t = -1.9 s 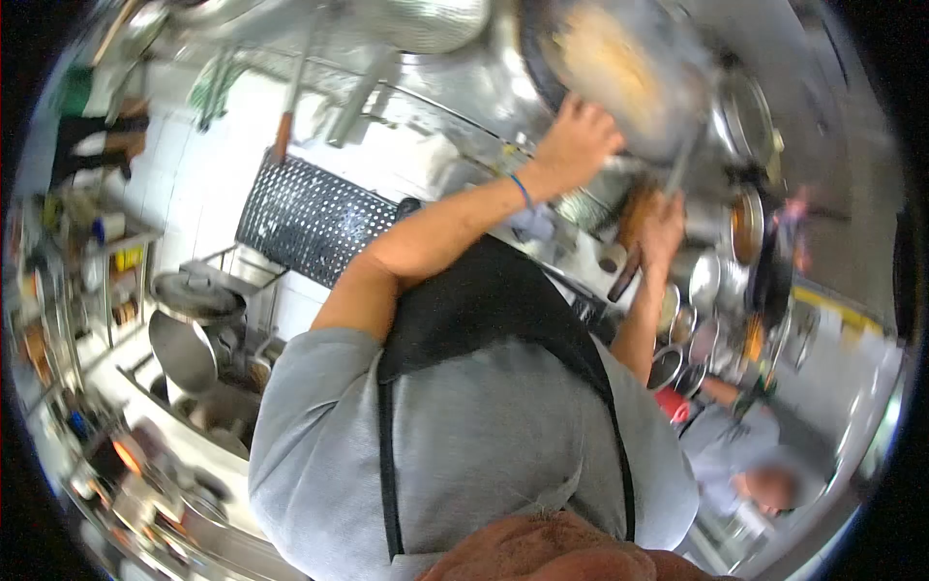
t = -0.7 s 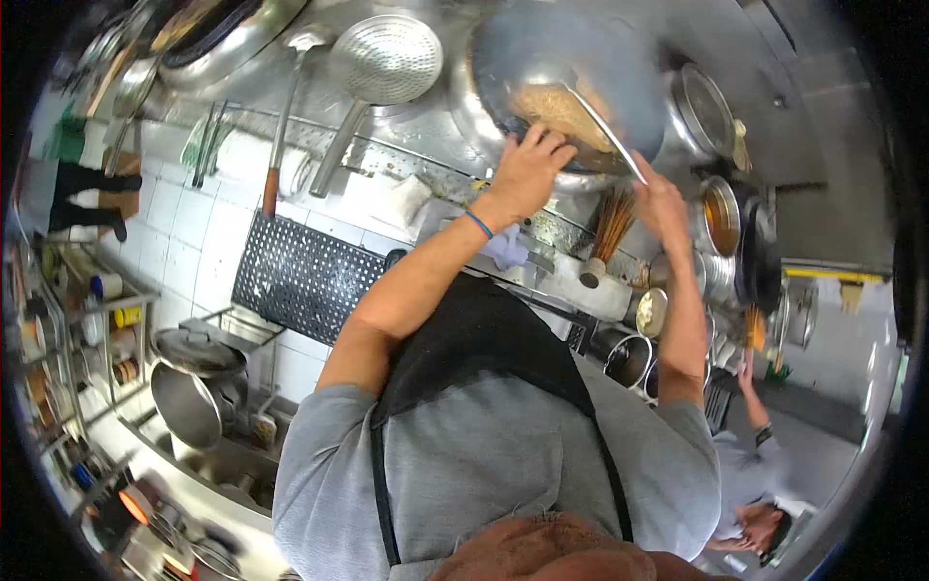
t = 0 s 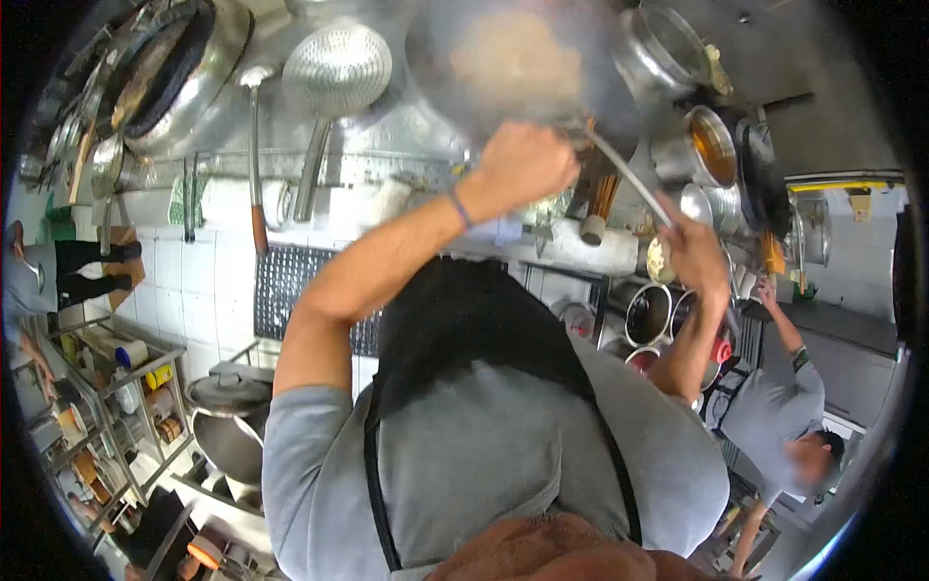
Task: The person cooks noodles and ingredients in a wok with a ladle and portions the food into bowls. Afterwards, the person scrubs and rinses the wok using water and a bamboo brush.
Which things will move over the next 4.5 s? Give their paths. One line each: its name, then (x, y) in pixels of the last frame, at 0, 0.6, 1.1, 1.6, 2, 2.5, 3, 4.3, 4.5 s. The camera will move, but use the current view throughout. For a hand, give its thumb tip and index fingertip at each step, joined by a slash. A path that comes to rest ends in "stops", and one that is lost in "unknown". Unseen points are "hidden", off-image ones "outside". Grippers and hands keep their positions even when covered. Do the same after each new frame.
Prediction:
black wok: (520, 70) (520, 79) (529, 84) (508, 73) (520, 75) (538, 59) (528, 78) (519, 62) (524, 61)
steel ladle with wooden handle: (642, 192) (615, 149) (609, 152) (647, 174) (638, 141) (589, 118) (615, 157) (669, 179) (640, 162)
stir-fried noodles with vegetables: (515, 61) (522, 67) (528, 51) (483, 73) (557, 72) (536, 52) (530, 83) (512, 61) (519, 53)
left hand: (570, 163)/(545, 166) (558, 135)/(534, 137) (538, 176)/(522, 181) (581, 135)/(559, 134) (539, 154)/(521, 160) (543, 116)/(531, 119) (554, 147)/(533, 154) (561, 132)/(547, 138) (571, 127)/(558, 129)
right hand: (665, 229)/(661, 193) (632, 176)/(625, 144) (622, 183)/(622, 152) (657, 190)/(647, 158) (652, 171)/(652, 144) (598, 132)/(598, 126) (634, 179)/(628, 147) (692, 213)/(687, 180) (661, 186)/(654, 159)

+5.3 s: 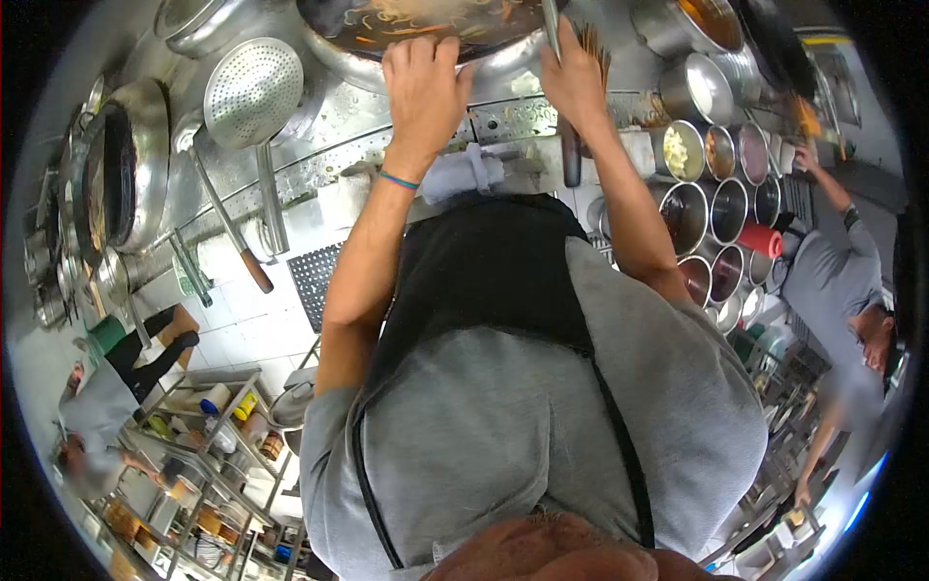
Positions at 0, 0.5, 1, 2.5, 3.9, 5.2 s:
black wok: (428, 15) (445, 2) outside outside outside outside
steel ladle with wooden handle: (555, 41) (544, 8) (580, 38) (549, 69) (550, 68) outside
stir-fried noodles with vegetables: (428, 15) outside hidden outside outside outside
left hand: (466, 71)/(458, 40) (458, 87)/(461, 40) (467, 33)/(450, 39) (463, 42)/(451, 51) (466, 40)/(452, 48) (479, 46)/(467, 53)
right hand: (546, 50)/(562, 18) (533, 0)/outside (615, 64)/(584, 24) (559, 123)/(568, 85) (555, 108)/(562, 81) outside

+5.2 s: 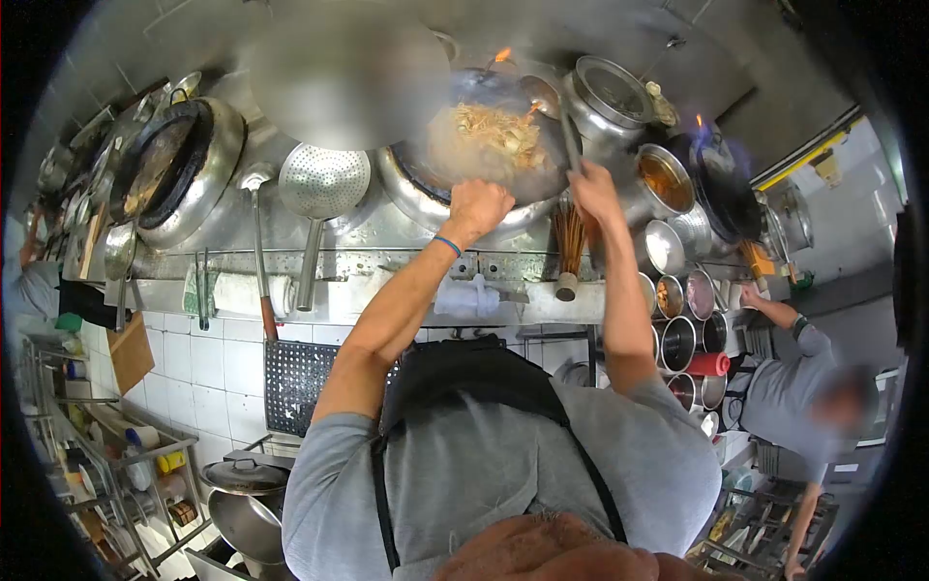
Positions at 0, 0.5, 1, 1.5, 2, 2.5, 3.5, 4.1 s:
black wok: (482, 138) (486, 147) (474, 152) (476, 166) (478, 165) (483, 156) (481, 158) (482, 165)
steel ladle with wooden handle: (575, 163) (563, 204) (632, 250) (585, 213) (580, 205) (556, 190) (550, 189) (574, 190)
stir-fried noodles with vegetables: (491, 138) (497, 147) (480, 127) (463, 107) (463, 103) (484, 127) (473, 164) (479, 110)
left hand: (507, 197)/(497, 202) (507, 189)/(495, 197) (523, 204)/(512, 202) (501, 256)/(490, 258) (495, 247)/(485, 253) (500, 235)/(488, 241) (526, 213)/(514, 221) (505, 247)/(491, 254)
right hand: (572, 174)/(571, 169) (584, 225)/(570, 196) (668, 265)/(654, 241) (616, 241)/(605, 216) (604, 237)/(600, 209) (579, 216)/(573, 193) (572, 210)/(565, 187) (594, 210)/(586, 190)

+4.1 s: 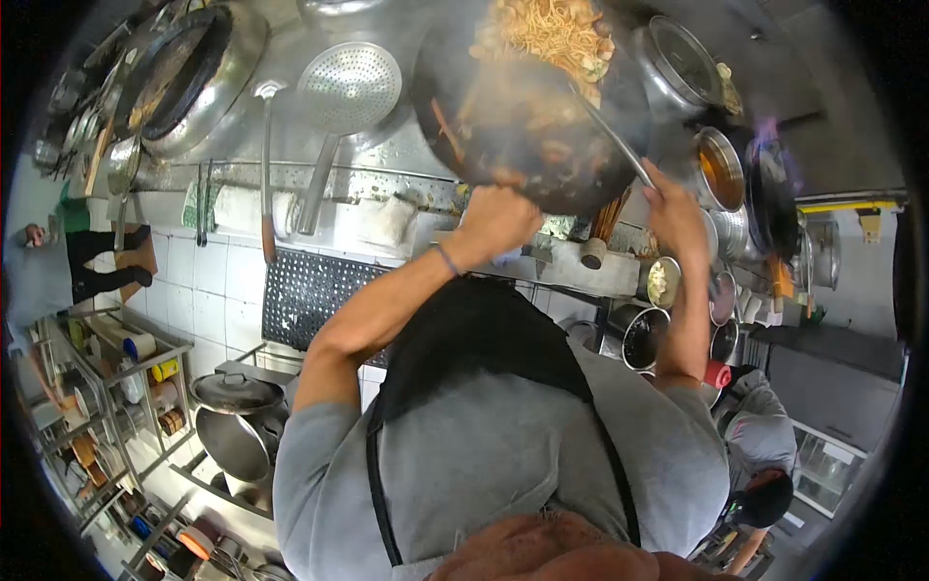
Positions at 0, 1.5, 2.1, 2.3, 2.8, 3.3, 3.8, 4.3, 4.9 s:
black wok: (531, 105) (543, 72) (543, 72) (543, 72) (543, 72) (543, 72) (530, 74) (524, 79) (525, 86)
steel ladle with wooden handle: (631, 160) (594, 179) (621, 169) (611, 132) (628, 161) (665, 231) (587, 177) (586, 178) (615, 253)
small folded white cloth: (388, 221) (388, 221) (392, 216) (378, 225) (395, 181) (501, 130) (503, 132) (498, 150) (491, 163)
stir-fried noodles with vegetables: (541, 44) (531, 73) (519, 60) (524, 68) (529, 87) (540, 77) (529, 75) (509, 81) (500, 101)
left hand: (541, 205)/(524, 209) (520, 157)/(512, 120) (404, 232)/(385, 210) (386, 223)/(378, 206) (373, 174)/(411, 146) (516, 108)/(514, 125) (516, 113)/(521, 126) (508, 138)/(514, 146) (501, 147)/(505, 158)
right hand: (648, 188)/(644, 164) (585, 216)/(604, 188) (613, 174)/(619, 149) (590, 120)/(591, 107) (631, 206)/(642, 174) (678, 260)/(681, 224) (599, 213)/(602, 180) (599, 214)/(601, 177) (629, 288)/(633, 254)

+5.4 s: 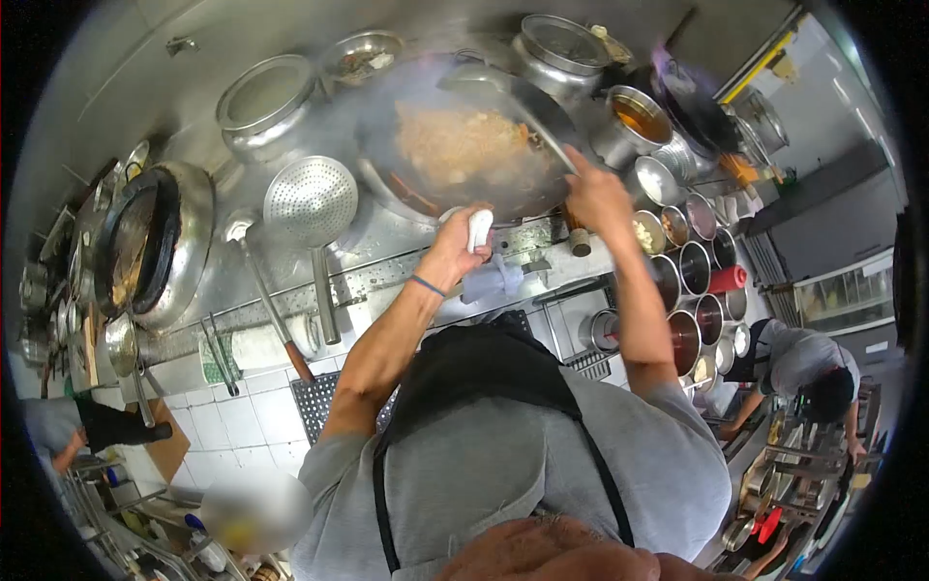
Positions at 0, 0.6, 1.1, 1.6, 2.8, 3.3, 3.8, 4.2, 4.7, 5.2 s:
black wok: (470, 142) (469, 143) (475, 138) (463, 140) (473, 153) (474, 150) (480, 151) (481, 150) (492, 152) (499, 162)
steel ladle with wooden handle: (560, 154) (563, 233) (521, 174) (632, 182) (532, 194) (559, 170) (570, 180) (595, 193) (609, 192) (568, 246)
small folded white cloth: (475, 228) (483, 242) (498, 231) (478, 218) (506, 266) (503, 257) (500, 249) (500, 249) (517, 260) (461, 271)
stir-fried noodles with vegetables: (462, 145) (468, 154) (468, 157) (453, 151) (472, 164) (467, 161) (482, 168) (494, 146) (507, 151) (519, 171)
left hand: (481, 205)/(483, 211) (481, 224)/(485, 232) (488, 212)/(495, 220) (472, 206)/(479, 212) (508, 256)/(511, 259) (503, 236)/(500, 246) (495, 239)/(496, 243) (500, 239)/(496, 245) (515, 246)/(509, 250) (456, 265)/(456, 266)
right hand: (576, 182)/(574, 151) (586, 259)/(575, 225) (540, 187)/(525, 162) (654, 218)/(645, 183) (532, 197)/(526, 203) (566, 163)/(552, 168) (573, 174)/(581, 181) (596, 208)/(580, 188) (622, 205)/(603, 200) (559, 243)/(564, 253)

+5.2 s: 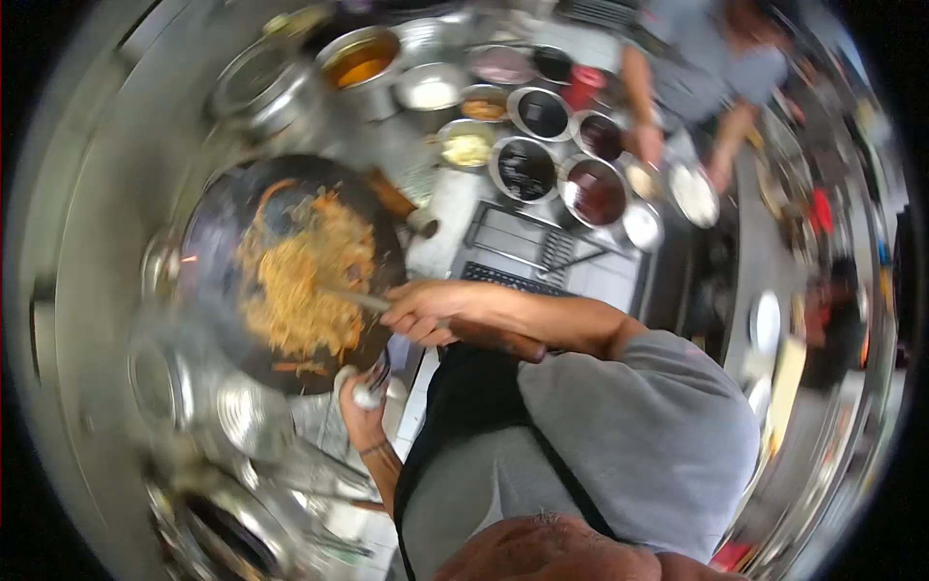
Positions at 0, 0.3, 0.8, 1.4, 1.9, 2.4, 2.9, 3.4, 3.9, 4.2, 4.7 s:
black wok: (295, 273) (317, 271) (437, 311) (367, 380) (408, 406) (422, 400) (415, 404) (430, 390) (431, 376) (436, 369) (419, 364)
steel ladle with wooden handle: (392, 308) (406, 347) (550, 475) outside hidden outside outside outside (548, 573) outside outside
small folded white cloth: (361, 389) (343, 402) (375, 469) (232, 392) (277, 365) (321, 343) (308, 357) (291, 392) (290, 397) (296, 382) (300, 382)
stir-fried noodles with vegetables: (305, 280) (335, 287) (467, 367) (257, 442) (260, 472) (307, 417) (313, 434) (381, 441) (415, 377) (417, 371) (404, 365)
left hand: (360, 374)/(361, 373) (348, 390)/(346, 387) (378, 475)/(375, 459) (245, 400)/(248, 396) (289, 382)/(292, 377) (332, 357)/(331, 358) (320, 368)/(321, 369) (305, 399)/(306, 400) (304, 402)/(307, 398) (309, 389)/(311, 391) (311, 391)/(313, 393)
right hand: (382, 318)/(396, 316) (397, 358)/(391, 351) (541, 495)/(518, 465) outside/(259, 572) unknown

